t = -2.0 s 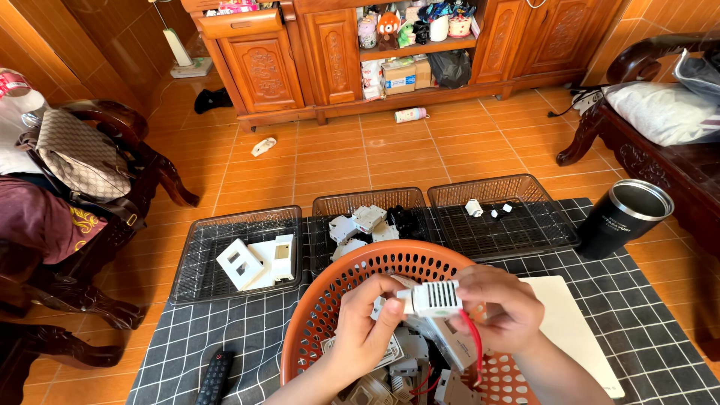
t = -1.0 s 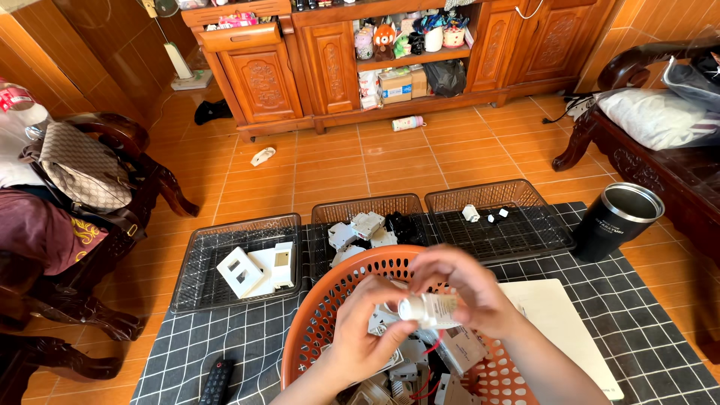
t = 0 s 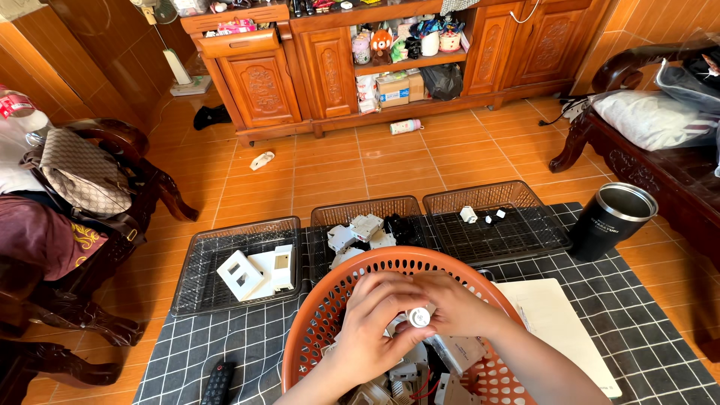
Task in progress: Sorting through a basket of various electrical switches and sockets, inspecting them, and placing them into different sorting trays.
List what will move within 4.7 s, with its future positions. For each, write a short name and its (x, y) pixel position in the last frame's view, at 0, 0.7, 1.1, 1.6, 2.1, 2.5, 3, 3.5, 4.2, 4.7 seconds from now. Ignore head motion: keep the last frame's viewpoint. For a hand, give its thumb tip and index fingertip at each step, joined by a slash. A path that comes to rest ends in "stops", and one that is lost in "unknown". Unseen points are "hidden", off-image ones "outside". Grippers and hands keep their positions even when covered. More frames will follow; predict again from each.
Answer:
white dimmer switch with red wires: (420, 316) (423, 304) (438, 303) (441, 317) (446, 304) (424, 290) (423, 301) (431, 300) (443, 305) (436, 302)
left hand: (434, 331)/(426, 302) (424, 326)/(410, 300) (417, 314)/(413, 285) (389, 299)/(403, 287) (409, 318)/(413, 303) (392, 308)/(390, 285) (389, 308)/(388, 296) (406, 295)/(422, 281) (413, 316)/(415, 295) (404, 310)/(409, 287)
right hand: (403, 325)/(402, 301) (408, 324)/(408, 291) (430, 327)/(437, 284) (431, 334)/(441, 293) (440, 327)/(437, 285) (466, 303)/(430, 268) (440, 323)/(437, 275) (440, 326)/(443, 289) (475, 295)/(450, 284) (465, 293)/(458, 289)

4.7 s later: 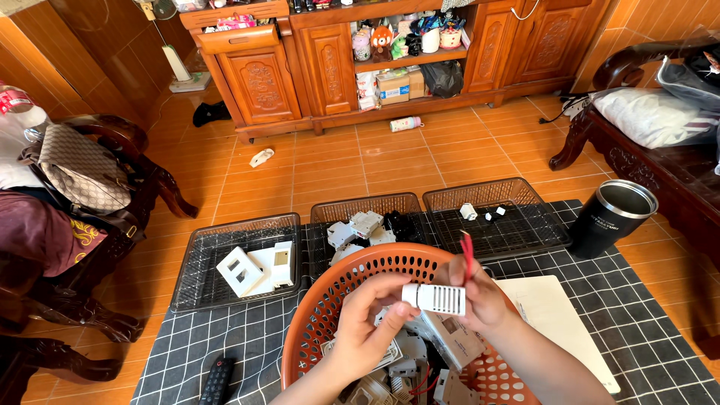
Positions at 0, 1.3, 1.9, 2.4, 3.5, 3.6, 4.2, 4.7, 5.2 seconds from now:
white dimmer switch with red wires: (436, 298) (444, 298) (441, 298) (429, 300) (431, 301) (419, 301) (408, 308) (416, 308) (419, 302)
left hand: (405, 306)/(410, 283) (427, 319)/(421, 293) (411, 295)/(433, 305) (399, 300)/(401, 309) (412, 322)/(405, 295) (404, 321)/(399, 295) (403, 320)/(406, 292) (422, 329)/(411, 313) (417, 327)/(392, 305)
right hand: (466, 289)/(458, 286) (471, 281)/(424, 253) (458, 313)/(454, 262) (439, 315)/(434, 279) (441, 317)/(430, 276) (413, 317)/(416, 276) (421, 327)/(402, 324) (406, 318)/(398, 284) (409, 315)/(409, 277)

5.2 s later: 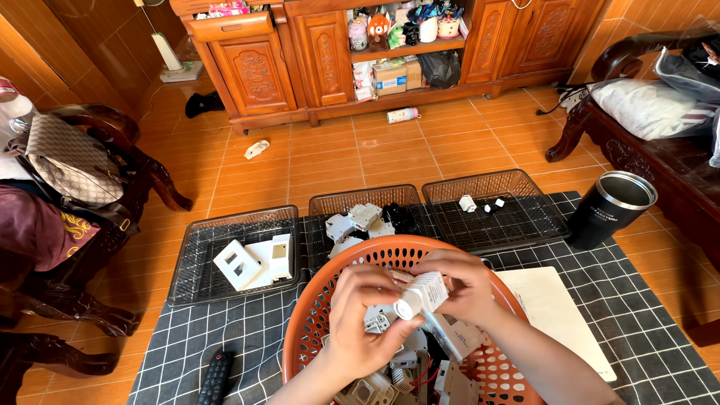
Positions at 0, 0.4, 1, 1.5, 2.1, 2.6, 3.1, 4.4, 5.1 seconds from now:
white dimmer switch with red wires: (422, 295) (424, 300) (424, 324) (418, 298) (404, 277) (414, 293) (426, 303) (418, 306) (424, 291)
left hand: (420, 320)/(395, 298) (395, 304)/(391, 286) (409, 291)/(423, 292) (410, 301)/(415, 273) (407, 288)/(397, 260) (413, 305)/(405, 278) (435, 314)/(436, 307) (412, 319)/(398, 321) (397, 294)/(405, 343)
right hand: (411, 307)/(411, 270) (420, 314)/(433, 279) (426, 325)/(429, 319) (417, 317)/(422, 279) (408, 311)/(406, 280) (412, 303)/(401, 280) (412, 308)/(406, 271) (426, 318)/(440, 277) (433, 311)/(435, 268)

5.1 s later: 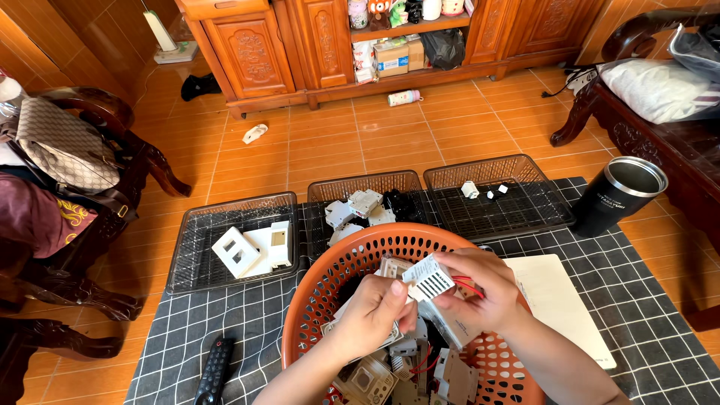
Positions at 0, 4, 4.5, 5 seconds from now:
white dimmer switch with red wires: (428, 279) (488, 223) stops
right hand: (436, 299)/(439, 256) (591, 310)/(614, 313) (596, 309)/(603, 315) (571, 303)/(566, 303)

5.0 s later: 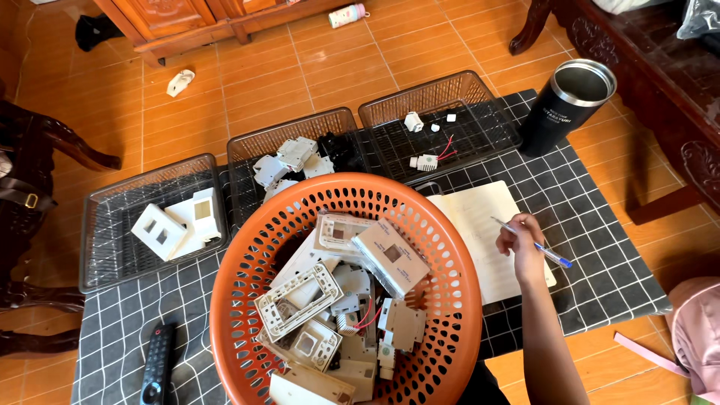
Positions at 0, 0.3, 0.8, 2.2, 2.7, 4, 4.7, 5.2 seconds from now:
white dimmer switch with red wires: (347, 323) (347, 323) (347, 323) (347, 323) (347, 323) hidden (345, 284) (330, 246)
blue and white ballpoint pen: (531, 243) (528, 251) (537, 279) (530, 272) (529, 275) (483, 262) stops
right hand: (518, 227)/(513, 228) (503, 236)/(504, 230) (507, 258)/(511, 255) (499, 261)/(501, 264) (498, 263)/(502, 270) (338, 251)/(326, 244) (315, 280)/(298, 286) (312, 285)/(295, 214)

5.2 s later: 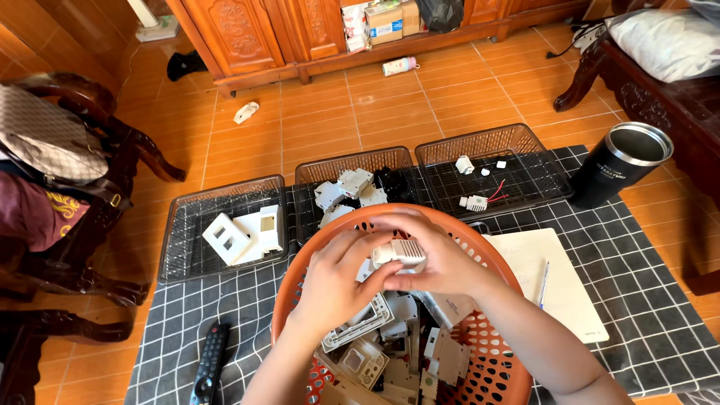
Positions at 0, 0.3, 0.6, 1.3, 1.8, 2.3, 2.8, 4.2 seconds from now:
white dimmer switch with red wires: (399, 254) (406, 272) (404, 318) (412, 324) (425, 339) (429, 343) (443, 311) (437, 327)
left hand: (396, 263)/(391, 236) (414, 291)/(396, 259) (411, 344)/(434, 302) (413, 348)/(440, 314) (439, 366)/(438, 330) (450, 369)/(438, 336) (447, 364)/(424, 311) (416, 340)/(444, 305)
right hand: (384, 285)/(373, 223) (387, 301)/(379, 265) (384, 333)/(362, 300) (396, 320)/(380, 284) (395, 302)/(385, 274) (391, 283)/(386, 291) (406, 326)/(410, 293) (440, 368)/(411, 353)

